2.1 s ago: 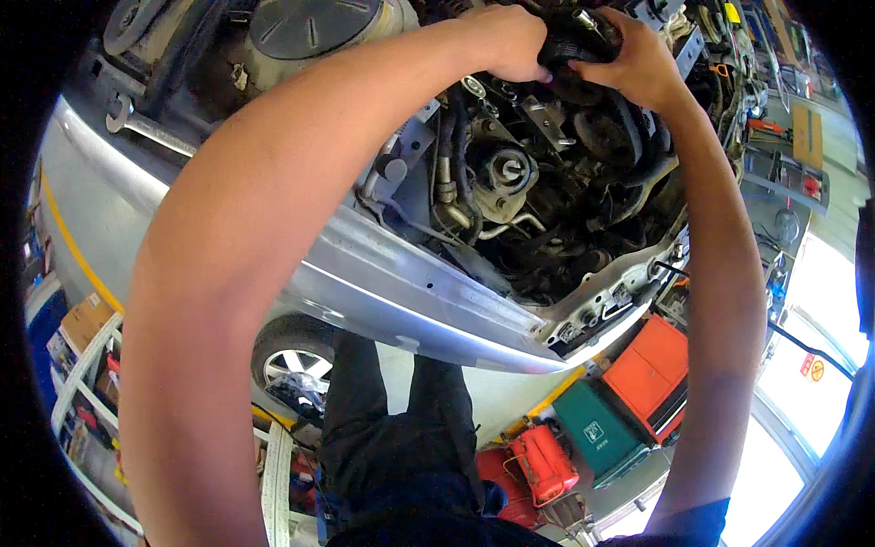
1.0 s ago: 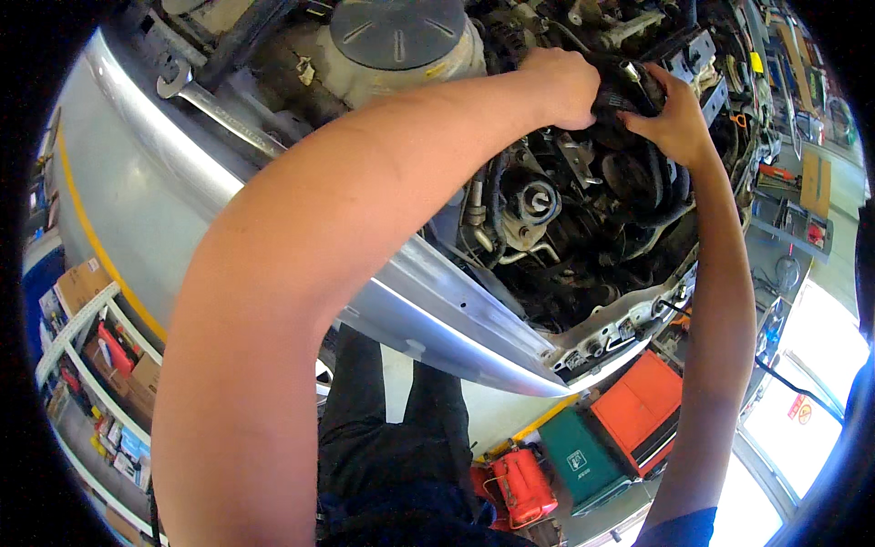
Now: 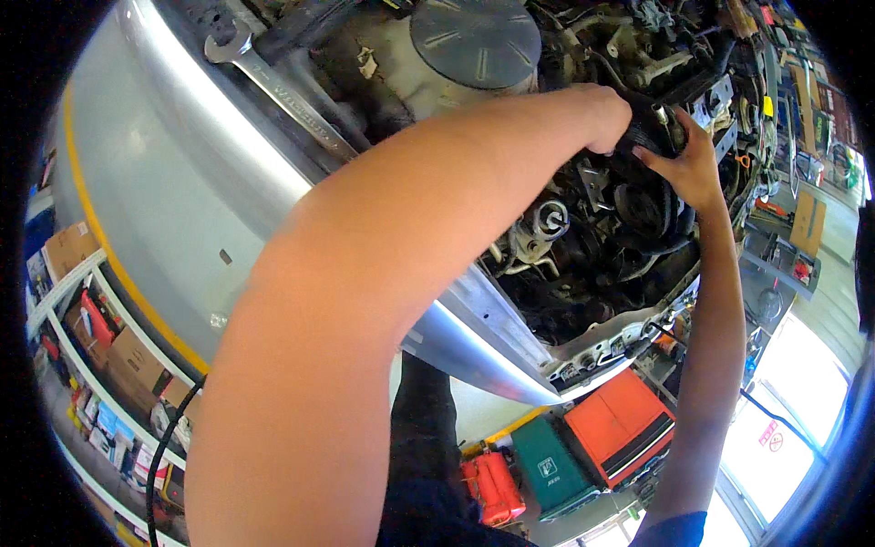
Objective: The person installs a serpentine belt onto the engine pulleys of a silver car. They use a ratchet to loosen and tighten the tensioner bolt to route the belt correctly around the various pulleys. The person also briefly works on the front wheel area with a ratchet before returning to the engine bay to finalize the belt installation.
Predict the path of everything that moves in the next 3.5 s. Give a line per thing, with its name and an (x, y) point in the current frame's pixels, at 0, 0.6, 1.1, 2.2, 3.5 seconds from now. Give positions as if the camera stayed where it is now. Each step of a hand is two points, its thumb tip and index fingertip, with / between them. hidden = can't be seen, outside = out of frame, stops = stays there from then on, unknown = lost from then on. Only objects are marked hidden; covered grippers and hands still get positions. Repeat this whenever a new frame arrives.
black ribbed engine belt: (655, 141) (647, 141) (644, 143) (639, 141) (634, 174)
left hand: (609, 150)/(597, 128) (590, 145)/(578, 122) (597, 148)/(580, 134) (586, 134)/(580, 121) (599, 128)/(595, 106)
right hand: (640, 154)/(665, 115) (634, 149)/(665, 105) (632, 150)/(659, 109) (625, 149)/(662, 105) (623, 261)/(627, 257)

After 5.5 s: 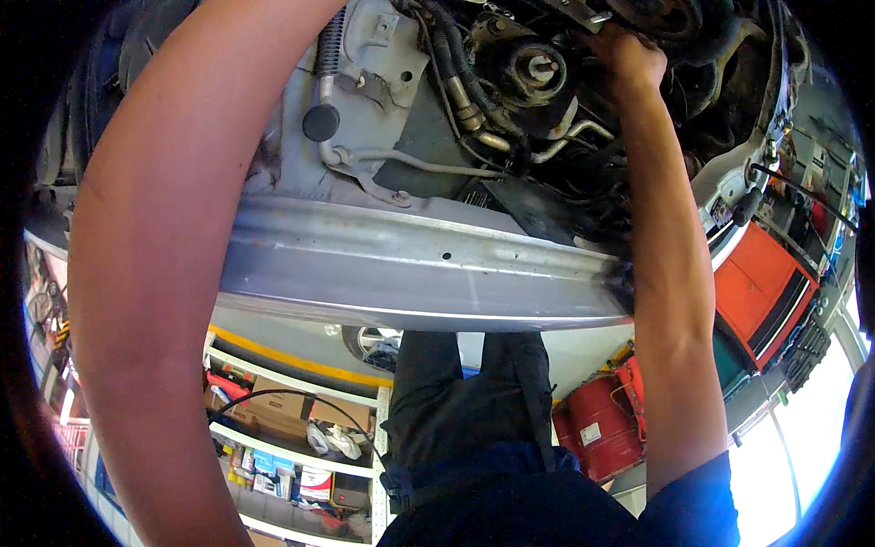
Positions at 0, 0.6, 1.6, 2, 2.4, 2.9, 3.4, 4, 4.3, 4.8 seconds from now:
black ribbed engine belt: hidden (680, 17) outside outside outside outside outside outside stops
left hand: outside outside outside outside outside outside outside outside outside (398, 528)/(408, 522)
right hand: (602, 26)/(603, 20) (615, 32)/(616, 34) (640, 31)/(643, 38) (664, 17)/(657, 55) (664, 10)/(653, 58) (669, 10)/(652, 52) (676, 15)/(662, 66) (713, 163)/(680, 186) (612, 324)/(597, 314) (643, 340)/(631, 333)

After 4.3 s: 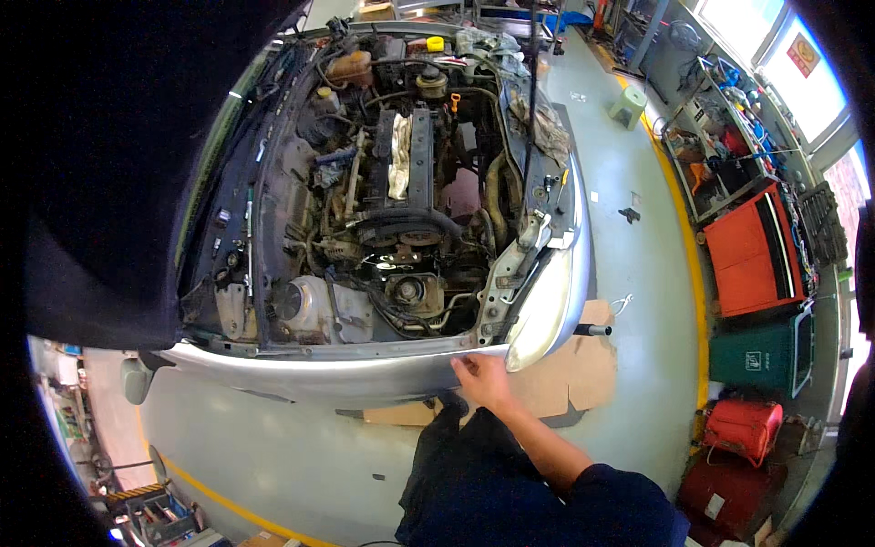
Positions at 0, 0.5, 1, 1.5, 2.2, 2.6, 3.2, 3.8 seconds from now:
ratchet with extension and socket: hidden hidden (407, 386) (407, 386) (407, 386) (404, 377) (411, 387) (424, 391)
left hand: outside outside (349, 497)/(351, 493) (332, 471)/(333, 464) (407, 381)/(404, 377) (412, 369)/(407, 364) (418, 380)/(418, 380) (373, 393)/(375, 387)
right hand: (454, 359)/(462, 365) (497, 363)/(501, 367) (521, 417)/(521, 418) (431, 476)/(432, 473) (409, 397)/(417, 392) (402, 383)/(408, 380) (410, 395)/(415, 389) (416, 391)/(424, 392)

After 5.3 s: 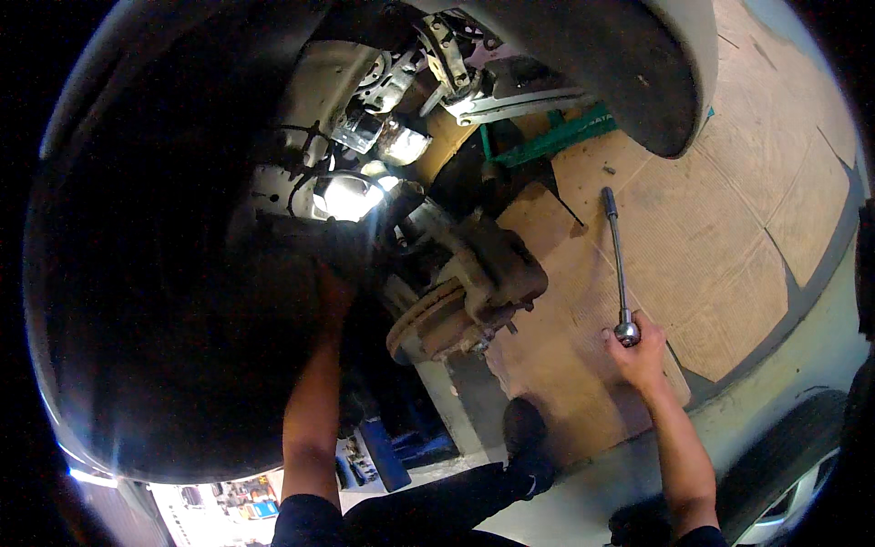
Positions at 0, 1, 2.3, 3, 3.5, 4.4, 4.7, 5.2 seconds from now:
ratchet with extension and socket: (626, 330) (580, 369) (391, 192) (357, 171) (337, 206) (373, 194) (367, 195) (358, 162)
left hand: (355, 262)/(333, 244) (492, 430)/(470, 337) (371, 322)/(352, 319) (296, 316)/(263, 294) (310, 306)/(298, 312) (336, 305)/(320, 311) (307, 305)/(278, 302) (372, 311)/(335, 284)
right hand: (605, 334)/(628, 337) (585, 413)/(567, 379) (422, 145)/(406, 158) (367, 142)/(369, 118) (345, 134)/(340, 143) (382, 219)/(391, 124) (382, 220)/(391, 122) (350, 149)/(382, 112)

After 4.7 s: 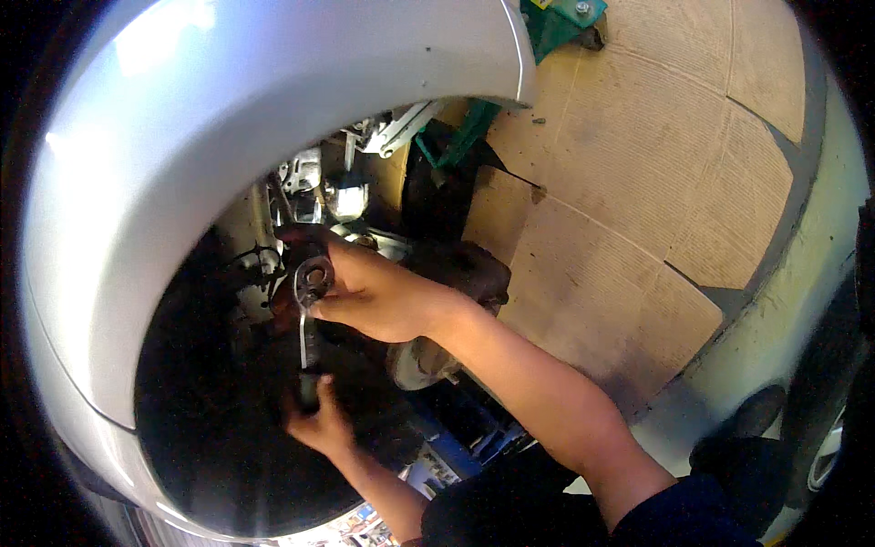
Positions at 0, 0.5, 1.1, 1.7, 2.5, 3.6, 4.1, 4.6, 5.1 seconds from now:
ratchet with extension and socket: (313, 280) (285, 267) (309, 275) (331, 293) (357, 306) (585, 260) (621, 263) (627, 250) (624, 253)
left hand: (320, 375)/(301, 380) (364, 362)/(335, 349) (338, 379)/(308, 361) (327, 386)/(297, 372) (337, 386)/(309, 369) (464, 404)/(437, 369) (477, 400)/(459, 370) (502, 413)/(493, 383) (538, 388)/(537, 356)
right hand: (310, 311)/(279, 238) (263, 276)/(273, 230) (287, 251)/(289, 225) (287, 248)/(293, 222) (305, 235)/(310, 246) (536, 274)/(488, 241) (583, 281)/(560, 223) (618, 266)/(622, 222) (612, 274)/(611, 247)

